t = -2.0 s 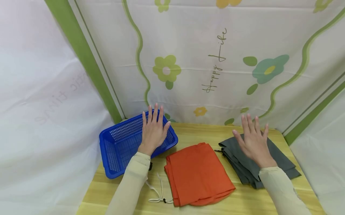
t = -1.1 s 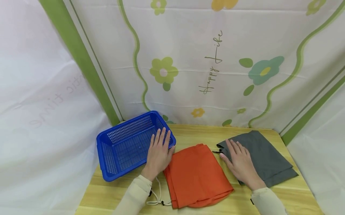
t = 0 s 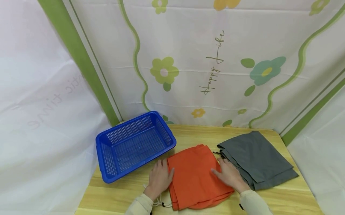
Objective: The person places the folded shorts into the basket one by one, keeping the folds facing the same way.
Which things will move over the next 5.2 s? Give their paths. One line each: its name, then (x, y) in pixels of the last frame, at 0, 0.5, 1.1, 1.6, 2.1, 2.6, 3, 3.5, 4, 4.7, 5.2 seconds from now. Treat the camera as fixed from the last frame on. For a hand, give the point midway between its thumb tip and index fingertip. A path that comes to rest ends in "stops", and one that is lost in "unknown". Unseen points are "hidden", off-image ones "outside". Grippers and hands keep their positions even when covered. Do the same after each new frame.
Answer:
folded orange shorts: (197, 177) (197, 177) (197, 180) (198, 181) (199, 173) (189, 145) (170, 125) (147, 121) (138, 131) (136, 139) (134, 143)
left hand: (169, 166) (167, 167) (174, 174) (177, 178) (179, 166) (165, 137) (144, 120) (121, 118) (114, 130) (112, 140) (112, 144)
right hand: (215, 166) (214, 165) (213, 168) (214, 171) (216, 162) (210, 137) (194, 119) (170, 115) (159, 123) (159, 132) (157, 138)

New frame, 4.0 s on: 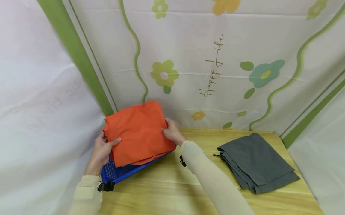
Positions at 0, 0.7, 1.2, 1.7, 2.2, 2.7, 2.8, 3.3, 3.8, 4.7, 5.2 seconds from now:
folded orange shorts: (138, 134) (136, 142) (134, 146) (133, 148) (134, 150) stops
left hand: (114, 133) (112, 142) (112, 147) (111, 150) (111, 155) (118, 158) (117, 157) (117, 151) (138, 149) (208, 166) (229, 172)
right hand: (159, 125) (159, 135) (157, 140) (157, 152) (153, 149) (152, 154) (152, 154) (156, 151) (183, 149) (255, 152) (272, 153)

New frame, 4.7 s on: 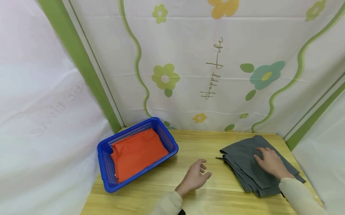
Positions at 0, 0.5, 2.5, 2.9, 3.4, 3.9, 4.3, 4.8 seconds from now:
folded dark gray shorts: (261, 165) (259, 165) (250, 171) (245, 176) (239, 177) (229, 171) (212, 162) (179, 149)
left hand: (210, 169) (232, 175) (225, 169) (228, 170) (219, 170) (208, 160) (189, 151) (158, 143)
right hand: (258, 154) (275, 154) (265, 165) (260, 168) (253, 171) (245, 164) (230, 151) (199, 136)

